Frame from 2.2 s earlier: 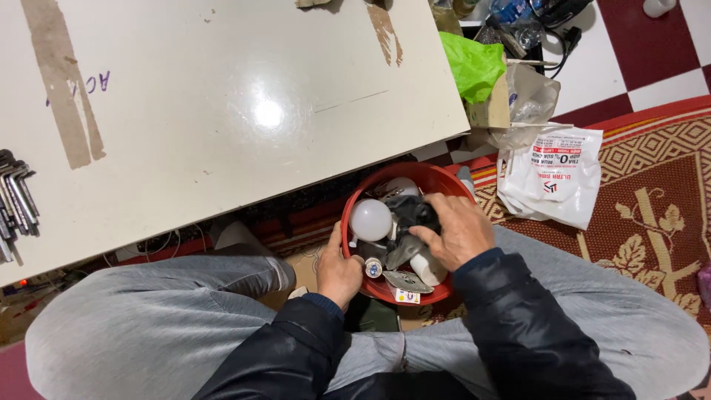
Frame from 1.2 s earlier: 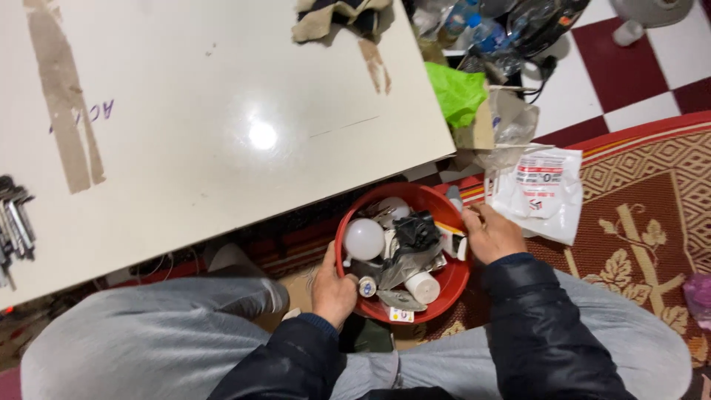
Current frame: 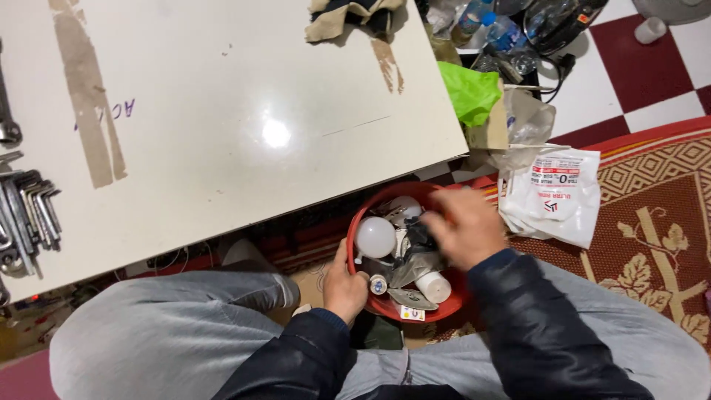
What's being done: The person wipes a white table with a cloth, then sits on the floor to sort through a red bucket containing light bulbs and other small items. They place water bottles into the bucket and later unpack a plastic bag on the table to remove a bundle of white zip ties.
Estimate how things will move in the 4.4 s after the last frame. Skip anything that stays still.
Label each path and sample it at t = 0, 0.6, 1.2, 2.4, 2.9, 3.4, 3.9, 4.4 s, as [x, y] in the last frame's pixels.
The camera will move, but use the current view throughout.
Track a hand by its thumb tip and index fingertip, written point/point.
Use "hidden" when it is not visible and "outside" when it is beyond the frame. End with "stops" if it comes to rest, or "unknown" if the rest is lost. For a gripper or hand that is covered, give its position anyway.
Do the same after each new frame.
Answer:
red plastic bucket: [411, 253] [415, 251] [409, 250] [406, 249] [412, 252] [413, 257] [411, 263] [473, 259]
large white light bulb: [375, 237] [371, 238] [396, 219] [401, 214] [379, 232] [375, 246] stops
left hand: [365, 276]/[347, 238] [366, 278]/[346, 240] [362, 277]/[344, 238] [363, 280]/[345, 237] [369, 282]/[348, 241] [361, 287]/[348, 244] [356, 289]/[346, 247] [409, 286]/[391, 240]
right hand: [424, 216]/[432, 194] [380, 257]/[372, 213] [405, 248]/[402, 192] [410, 241]/[412, 183] [392, 259]/[383, 205] [469, 216]/[499, 206] [457, 233]/[462, 217] [530, 228]/[521, 223]

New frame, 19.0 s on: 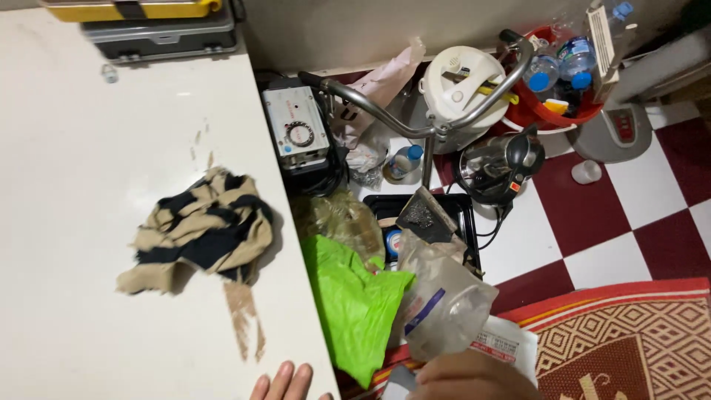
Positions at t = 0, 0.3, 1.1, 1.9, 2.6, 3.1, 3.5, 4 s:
green plastic bag: [353, 306] [353, 306] [353, 306] [353, 306] [353, 306] [356, 320] [377, 364] outside
right hand: outside/[426, 393] outside outside outside outside [375, 342]/[380, 331] [421, 356]/[421, 362] outside

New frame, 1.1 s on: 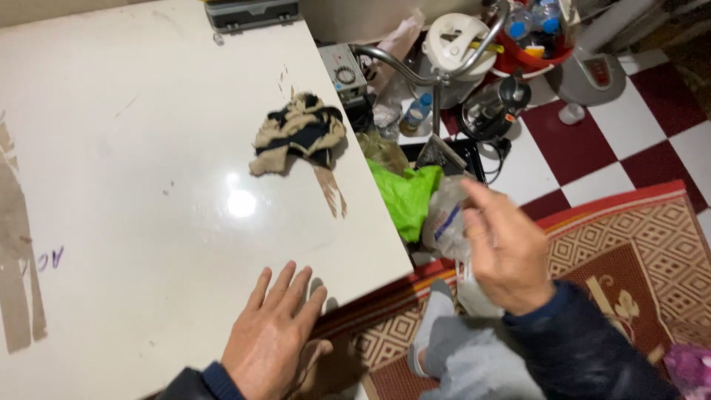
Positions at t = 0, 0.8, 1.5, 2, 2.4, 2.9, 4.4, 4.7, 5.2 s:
green plastic bag: [407, 198] [407, 198] [407, 198] [404, 210] [427, 210] [461, 242] [486, 313] [468, 319] [478, 323]
left hand: [322, 347]/[319, 290] [284, 368]/[311, 329] [231, 378]/[226, 371] [240, 300]/[234, 299] [290, 285]/[280, 285] [305, 288]/[293, 282] [311, 293]/[298, 283] stops
right hand: [468, 217]/[463, 183] [453, 233]/[459, 205] [450, 250]/[476, 206] [421, 210]/[423, 209] [456, 179]/[457, 188] [534, 206]/[526, 222] [466, 332]/[483, 334] [440, 339]/[436, 316] [479, 342]/[488, 315]

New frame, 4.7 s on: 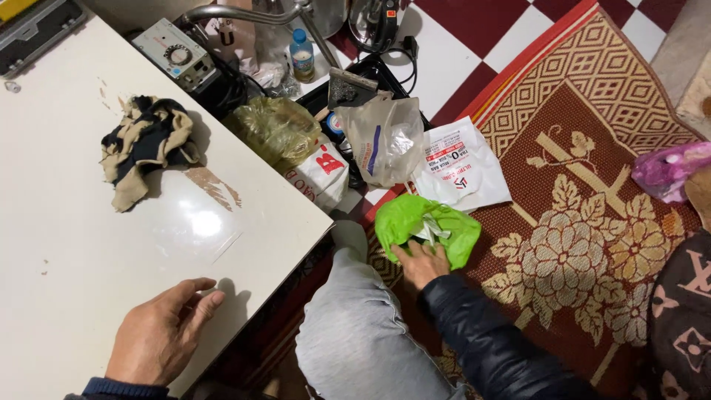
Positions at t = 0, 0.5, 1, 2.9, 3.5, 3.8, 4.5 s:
green plastic bag: [427, 230] [434, 230] [439, 231] [432, 244] [432, 244] [432, 244] hidden
translucent plastic bag with blue stripe: [384, 140] [384, 140] [384, 140] [391, 135] [428, 137] [444, 128] [25, 347]
left hand: [218, 298]/[207, 292] [220, 299]/[210, 292] [221, 302]/[211, 292] [210, 301]/[207, 289] [212, 300]/[205, 287] [210, 299]/[203, 295] outside/[39, 325]
right hand: [406, 262]/[395, 244] [438, 247]/[437, 219] [432, 241]/[436, 243] [390, 178]/[388, 175] [441, 103]/[439, 102] [466, 75]/[461, 76] outside/[14, 351]

